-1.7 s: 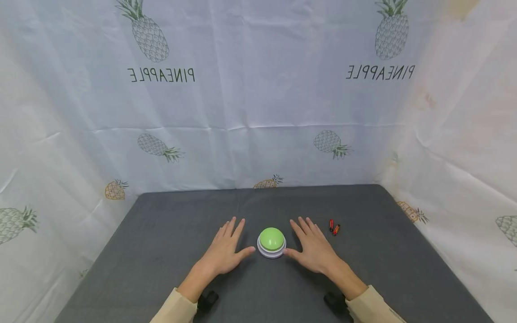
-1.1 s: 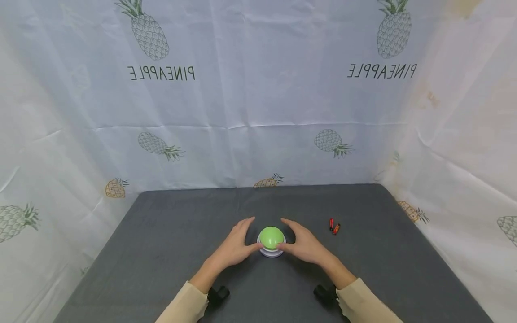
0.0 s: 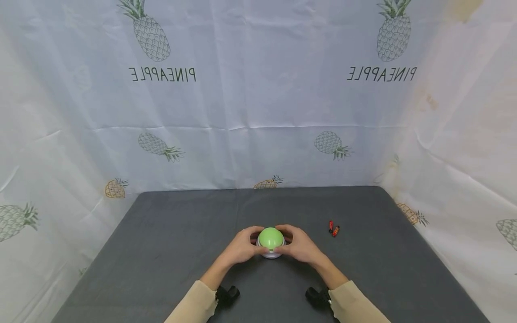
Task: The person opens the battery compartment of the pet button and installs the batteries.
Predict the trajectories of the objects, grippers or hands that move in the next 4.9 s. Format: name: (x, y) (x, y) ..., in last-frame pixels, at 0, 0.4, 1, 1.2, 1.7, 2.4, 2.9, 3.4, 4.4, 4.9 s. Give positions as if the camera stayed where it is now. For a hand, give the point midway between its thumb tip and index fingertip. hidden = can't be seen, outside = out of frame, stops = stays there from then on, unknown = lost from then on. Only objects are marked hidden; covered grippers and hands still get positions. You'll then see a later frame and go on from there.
green and white round pet button: (271, 242) (271, 234) (273, 226) (272, 224) (275, 222) (272, 218) (271, 221) (273, 221) (271, 222) (269, 218)
left hand: (268, 242) (267, 233) (267, 223) (268, 221) (270, 223) (267, 219) (266, 219) (268, 217) (274, 224) (272, 219)
right hand: (274, 240) (275, 232) (277, 222) (277, 220) (280, 217) (281, 216) (276, 220) (279, 216) stops

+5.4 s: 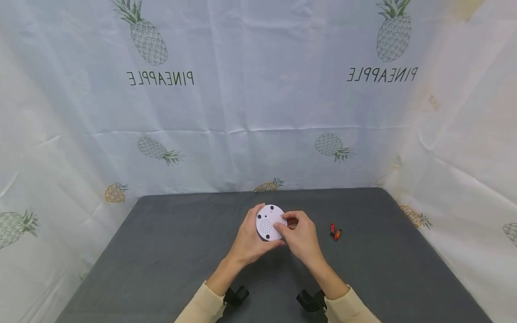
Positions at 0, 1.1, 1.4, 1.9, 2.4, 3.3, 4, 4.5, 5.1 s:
white battery compartment cover: (279, 217) (284, 215) (297, 210) (298, 214) (296, 221) stops
red and black battery: (338, 235) (338, 235) (338, 235) (338, 235) (338, 235) (338, 235) (338, 235) (337, 233) (326, 227)
right hand: (280, 223) (290, 216) (300, 210) (300, 214) (298, 220) (320, 224) (339, 235) (340, 239) (328, 230)

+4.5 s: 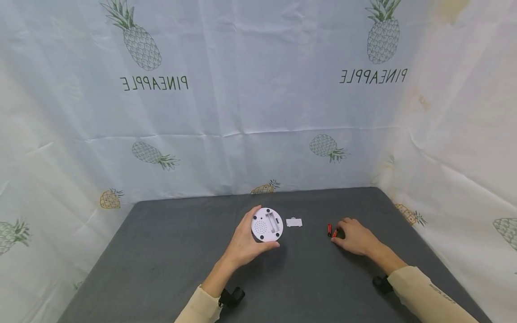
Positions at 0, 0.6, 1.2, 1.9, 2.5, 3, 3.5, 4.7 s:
red and black battery: (334, 233) (323, 228) (302, 225) (288, 217) (277, 221) (273, 226) stops
right hand: (336, 239) (324, 230) (303, 227) (288, 216) (276, 219) (273, 221) (274, 219) (287, 225)

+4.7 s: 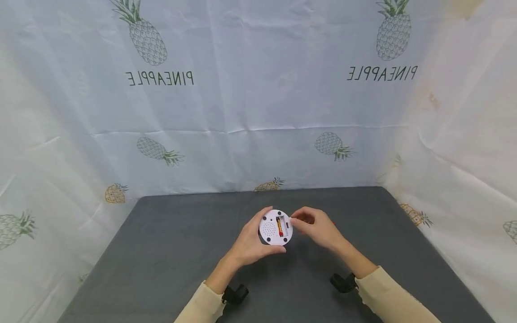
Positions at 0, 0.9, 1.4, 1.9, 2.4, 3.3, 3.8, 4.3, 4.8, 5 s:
red and black battery: hidden hidden (333, 228) (333, 228) (323, 226) (296, 225) (288, 227) (285, 226) (283, 224) (282, 223)
right hand: (291, 223) (325, 223) (333, 231) (333, 233) (324, 230) (296, 229) (286, 232) stops

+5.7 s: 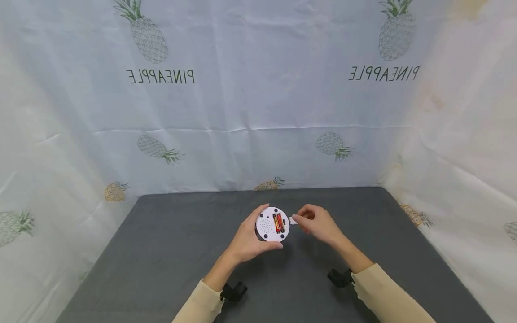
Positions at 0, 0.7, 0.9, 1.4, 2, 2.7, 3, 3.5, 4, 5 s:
white battery compartment cover: (296, 220) (296, 220) (297, 220) (296, 221) (297, 224) (293, 215) (292, 213) (281, 222) (280, 222) (283, 225)
right hand: (294, 221) (299, 216) (298, 218) (297, 220) (298, 224) (297, 216) (296, 215) (284, 223) (283, 225) (283, 227)

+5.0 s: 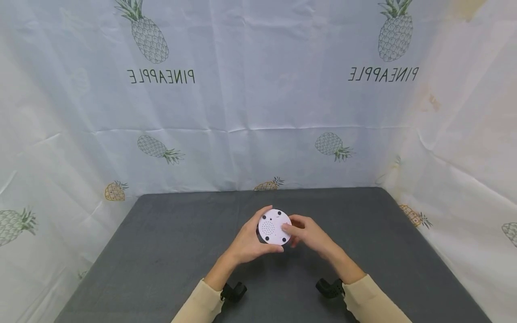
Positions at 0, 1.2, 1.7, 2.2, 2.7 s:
left hand: (278, 229) (272, 222) (270, 222) (272, 225) (273, 231)

